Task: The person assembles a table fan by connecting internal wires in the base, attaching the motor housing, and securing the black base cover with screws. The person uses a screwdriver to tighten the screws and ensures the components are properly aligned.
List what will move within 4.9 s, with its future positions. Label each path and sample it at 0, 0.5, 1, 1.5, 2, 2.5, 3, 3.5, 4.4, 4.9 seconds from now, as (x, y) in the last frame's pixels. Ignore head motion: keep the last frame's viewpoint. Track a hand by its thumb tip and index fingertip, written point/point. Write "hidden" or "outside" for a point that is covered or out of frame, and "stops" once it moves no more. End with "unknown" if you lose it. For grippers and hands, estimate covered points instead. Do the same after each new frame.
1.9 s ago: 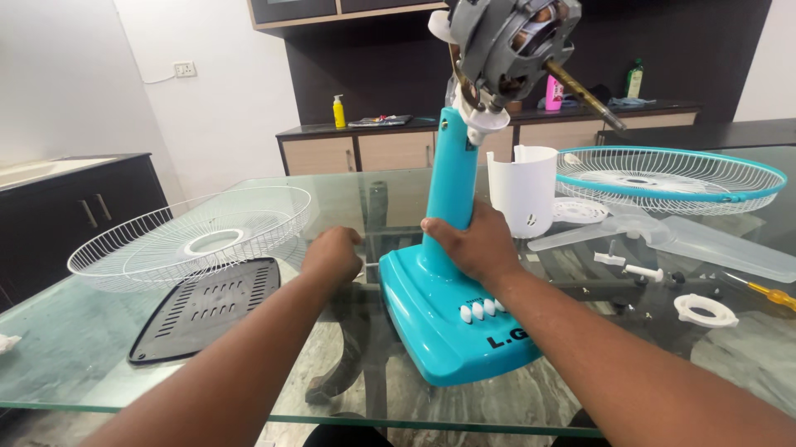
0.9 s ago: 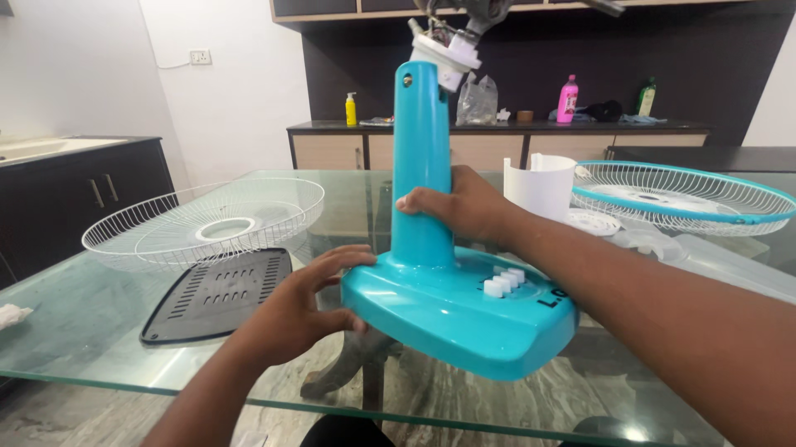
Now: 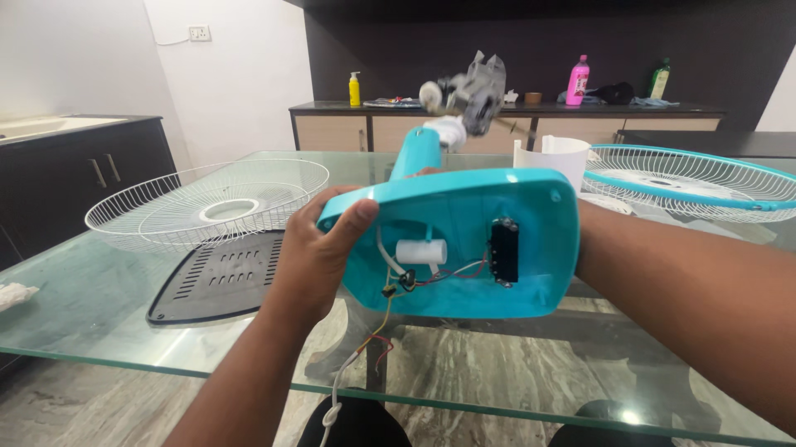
white power cord: (336, 387) (336, 387) (336, 387) (336, 387) (380, 364) (407, 341) (397, 339) (390, 346) (388, 359) (395, 351)
left hand: (373, 204)/(374, 203) (377, 180)/(380, 200) (371, 179)/(373, 203) (331, 168)/(311, 173) (447, 281)/(443, 263) (447, 269)/(443, 260) (460, 242)/(461, 241) (449, 235)/(452, 215) (451, 230)/(459, 224) (451, 227)/(463, 222)
right hand: (426, 185)/(405, 211) (419, 208)/(404, 231) (468, 208)/(455, 223) (417, 329)/(420, 307) (421, 323)/(420, 304) (466, 248)/(457, 243) (472, 225)/(474, 240) (518, 198)/(521, 245) (531, 203)/(533, 179) (532, 205)/(531, 183)

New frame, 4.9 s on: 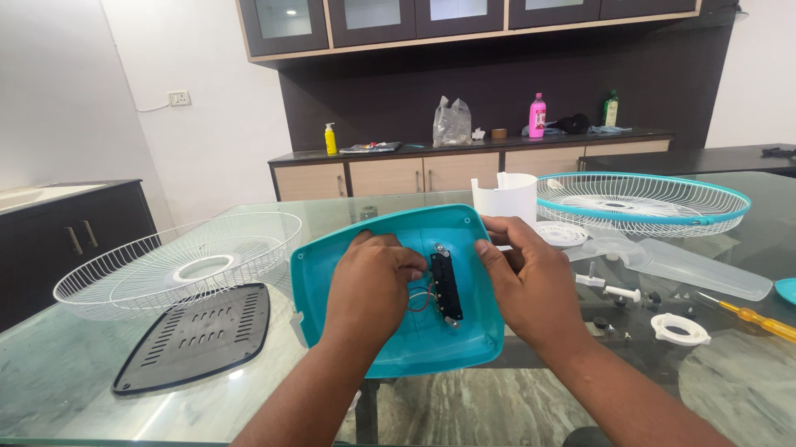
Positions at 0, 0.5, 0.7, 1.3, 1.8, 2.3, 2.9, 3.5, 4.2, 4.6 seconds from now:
left hand: (411, 270)/(422, 265) (409, 267)/(424, 265) (414, 279)/(423, 280) (426, 292)/(422, 285) (425, 292)/(424, 294) (429, 290)/(424, 292) (431, 288)/(426, 292) (431, 286)/(424, 293) (433, 283)/(426, 277) (434, 282)/(425, 273)

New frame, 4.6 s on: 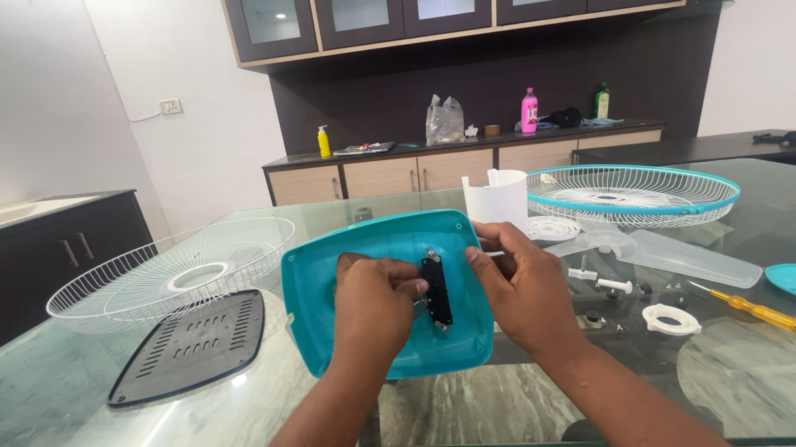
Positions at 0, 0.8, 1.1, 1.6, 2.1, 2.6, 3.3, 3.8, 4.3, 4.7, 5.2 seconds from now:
white power cord: hidden (353, 425) (361, 396) (356, 424) (362, 367) hidden hidden hidden (337, 436) (343, 436) (340, 428)
left hand: (423, 283)/(414, 274) (414, 286)/(412, 271) (408, 285)/(411, 268) (404, 279)/(413, 258) (370, 279)/(369, 275) (403, 354)/(398, 328) (378, 320)/(371, 313) (385, 312)/(378, 306) (411, 307)/(410, 299) (415, 305)/(418, 299) (413, 298)/(419, 293)
right hand: (469, 253)/(469, 229) (425, 300)/(439, 286) (396, 309)/(422, 300) (413, 292)/(426, 294) (429, 305)/(435, 292) (418, 323)/(436, 287) (408, 311)/(413, 299) (411, 310)/(404, 306) (424, 292)/(424, 302) (429, 278)/(444, 315) (427, 283)/(421, 292)

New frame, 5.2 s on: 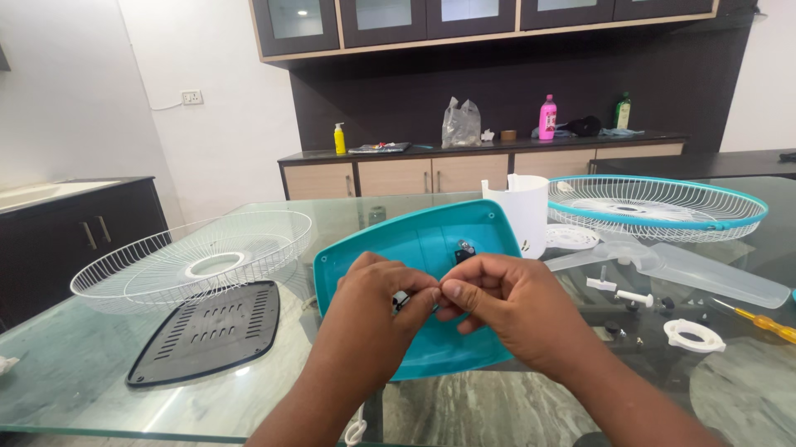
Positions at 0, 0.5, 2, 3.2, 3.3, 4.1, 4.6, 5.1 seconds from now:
white power cord: (357, 422) (364, 427) (407, 389) (406, 391) (405, 391) (406, 387) (403, 394) (402, 397)
left hand: (435, 297)/(440, 292) (440, 295)/(434, 295) (440, 276)/(449, 262) (442, 277)/(447, 264) (443, 274)/(448, 261) (443, 275)/(442, 257) stops
right hand: (450, 283)/(442, 292) (472, 250)/(467, 306) (464, 285)/(476, 297) (458, 283)/(470, 295) (456, 282)/(470, 294) (457, 283)/(468, 292) (450, 295)/(456, 297) (450, 298)/(456, 299)

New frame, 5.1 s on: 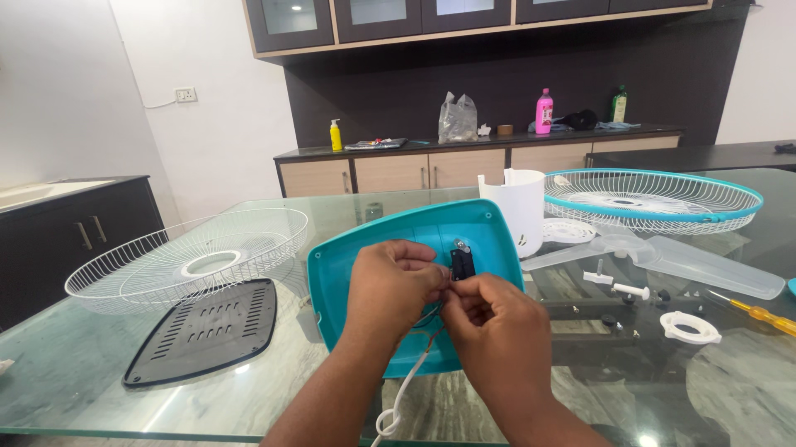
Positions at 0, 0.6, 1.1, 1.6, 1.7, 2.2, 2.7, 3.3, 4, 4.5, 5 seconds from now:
teal fan base with stand and motor: (417, 288) (417, 288) (417, 288) (417, 288) (417, 288) (417, 288) (417, 288) (417, 288) (417, 288) (417, 288) (396, 283)
white power cord: (400, 394) (404, 385) (403, 384) (396, 397) (392, 407) (396, 394) (396, 395) (398, 391) (396, 391) (380, 425) (367, 432)
left hand: (445, 272)/(434, 257) (440, 271)/(435, 258) (433, 266)/(435, 253) (432, 274)/(426, 256) (428, 275)/(425, 255) (433, 268)/(429, 249) (438, 272)/(430, 255) (436, 276)/(431, 260) (439, 282)/(430, 264) (432, 279)/(428, 252) (431, 289)/(427, 235)
right hand: (447, 294)/(453, 295) (460, 282)/(462, 290) (451, 280)/(459, 286) (440, 293)/(452, 299) (438, 295)/(448, 298) (436, 297)/(444, 296) (437, 299)/(445, 297) (439, 303)/(446, 302) (436, 308)/(446, 306) (461, 296)/(462, 282) (483, 268)/(490, 238)

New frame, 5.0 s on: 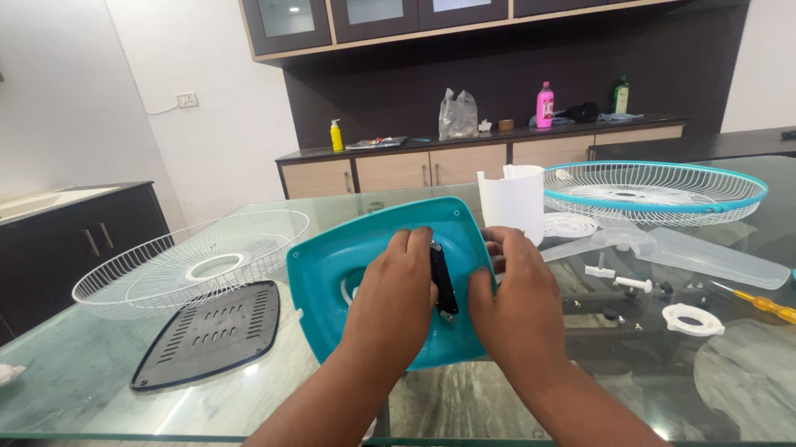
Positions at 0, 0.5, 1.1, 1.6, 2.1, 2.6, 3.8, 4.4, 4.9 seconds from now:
teal fan base with stand and motor: (393, 284) (393, 285) (393, 286) (392, 286) (394, 288) (395, 289) (396, 285) (389, 287) (424, 277)
white power cord: (369, 431) (367, 388) (365, 384) (365, 385) (362, 394) (358, 404) (353, 420) (331, 332) (346, 329)
left hand: (431, 289)/(426, 234) (414, 276)/(412, 248) (407, 281)/(416, 255) (409, 278)/(410, 256) (422, 291)/(433, 241) (415, 282)/(411, 237) (421, 279)/(422, 261) (326, 350)/(331, 323) (367, 342)/(357, 340)
right hand: (482, 267)/(489, 236) (476, 272)/(482, 245) (474, 277)/(481, 246) (478, 280)/(481, 245) (477, 282)/(478, 244) (476, 280)/(478, 243) (477, 279)/(483, 234) (466, 293)/(479, 283) (501, 279)/(507, 268)

